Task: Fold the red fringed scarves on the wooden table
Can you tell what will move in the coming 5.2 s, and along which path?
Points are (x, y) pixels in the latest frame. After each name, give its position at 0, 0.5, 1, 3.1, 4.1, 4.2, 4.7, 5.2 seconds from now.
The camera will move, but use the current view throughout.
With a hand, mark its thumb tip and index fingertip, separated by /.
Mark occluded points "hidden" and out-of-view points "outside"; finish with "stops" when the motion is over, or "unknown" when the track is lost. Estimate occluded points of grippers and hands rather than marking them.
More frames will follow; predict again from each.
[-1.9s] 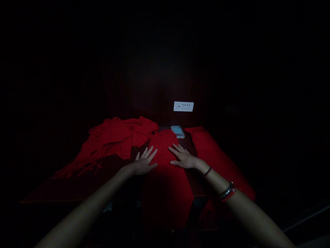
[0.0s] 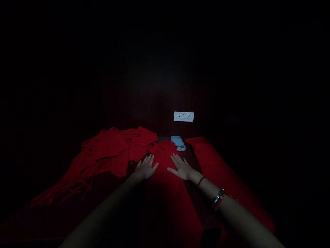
red fringed scarf: (166, 187) (165, 181) (164, 173) (163, 174) (160, 176) (160, 176) (161, 178) (160, 179)
left hand: (158, 165)/(153, 158) (157, 147)/(152, 148) (158, 138)/(160, 136) (160, 143)/(154, 134) (154, 147)/(155, 140) (154, 148)/(154, 140) (156, 147)/(156, 141) (153, 160)/(150, 151)

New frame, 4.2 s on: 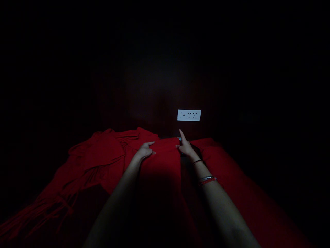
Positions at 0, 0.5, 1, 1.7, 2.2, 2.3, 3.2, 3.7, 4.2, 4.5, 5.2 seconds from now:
red fringed scarf: (162, 186) (163, 189) (162, 193) (164, 220) (165, 223) (166, 222) (165, 226) (166, 233) (168, 240) (174, 238) (176, 244)
left hand: (155, 153)/(155, 142) (158, 152)/(157, 144) (153, 169)/(150, 157) (153, 198)/(152, 178) (146, 199)/(141, 181) (143, 199)/(143, 181) (139, 211)/(137, 193) (141, 230)/(143, 202) (142, 241)/(146, 203) (145, 239)/(148, 203) outside/(151, 207)
right hand: (177, 147)/(181, 130) (165, 153)/(167, 145) (166, 154)/(173, 146) (164, 200)/(166, 178) (181, 199)/(180, 179) (182, 197)/(179, 180) (180, 214)/(182, 186) (187, 217)/(184, 191) (192, 235)/(189, 193) (199, 233)/(195, 193) outside/(199, 201)

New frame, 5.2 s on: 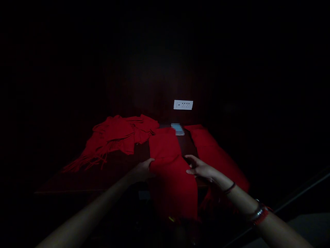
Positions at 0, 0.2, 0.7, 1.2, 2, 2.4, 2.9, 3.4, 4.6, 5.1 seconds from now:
red fringed scarf: (171, 174) (170, 173) (172, 173) (172, 174) (169, 167) (171, 167) (170, 169) (168, 165) (167, 164) (170, 164)
left hand: (155, 175)/(155, 160) (157, 173)/(153, 157) (165, 181)/(164, 164) (160, 176)/(161, 161) (160, 151)/(160, 143) (156, 155)/(155, 147) (160, 146)/(156, 142) (156, 134)/(152, 136) (159, 140)/(159, 137) (155, 141)/(154, 144)
right hand: (187, 171)/(185, 156) (190, 177)/(185, 156) (184, 165)/(177, 155) (179, 164)/(175, 155) (167, 153)/(168, 143) (174, 154)/(175, 146) (168, 146)/(171, 141) (164, 137)/(164, 133) (164, 140)/(166, 136) unknown

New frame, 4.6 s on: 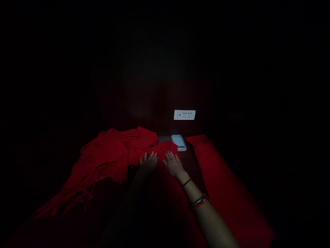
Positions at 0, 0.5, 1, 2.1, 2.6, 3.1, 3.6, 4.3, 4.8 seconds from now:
red fringed scarf: (166, 190) (169, 194) (169, 196) (207, 178) (210, 181) (211, 195) (212, 209) (234, 208) (228, 201)
left hand: (157, 159)/(158, 154) (153, 165)/(151, 166) (157, 166)/(158, 165) unknown

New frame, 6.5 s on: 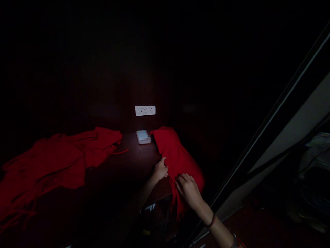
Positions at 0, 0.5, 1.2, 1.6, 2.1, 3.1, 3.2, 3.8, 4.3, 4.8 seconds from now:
left hand: (169, 166)/(167, 158) (177, 179)/(166, 164) (170, 179)/(171, 180) (171, 176)/(168, 168) (171, 177)/(169, 170) (166, 193)/(168, 195) (169, 191)/(169, 194) (171, 198)/(175, 201) (177, 193)/(179, 196) (177, 193)/(179, 197)
right hand: (176, 181)/(175, 181) (183, 172)/(182, 176) (179, 188)/(178, 182) (183, 177)/(181, 181) (186, 174)/(184, 178) (180, 191)/(177, 187) (180, 190)/(179, 188) (181, 186)/(180, 189) (184, 184)/(182, 189) (186, 183)/(185, 187)

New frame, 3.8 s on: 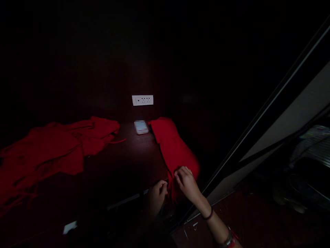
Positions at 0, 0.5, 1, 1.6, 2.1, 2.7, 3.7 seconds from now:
left hand: (167, 184)/(171, 187) (173, 179)/(174, 182) (172, 179)/(174, 182) (166, 190)/(168, 195) (164, 183)/(167, 184) (165, 155)/(165, 148) (164, 147)/(166, 141)
right hand: (177, 172)/(175, 176) (179, 171)/(178, 175) (181, 170)/(180, 174) (176, 175)/(174, 176) (175, 185)/(173, 181) (173, 184)/(174, 188) (180, 137)/(178, 134)

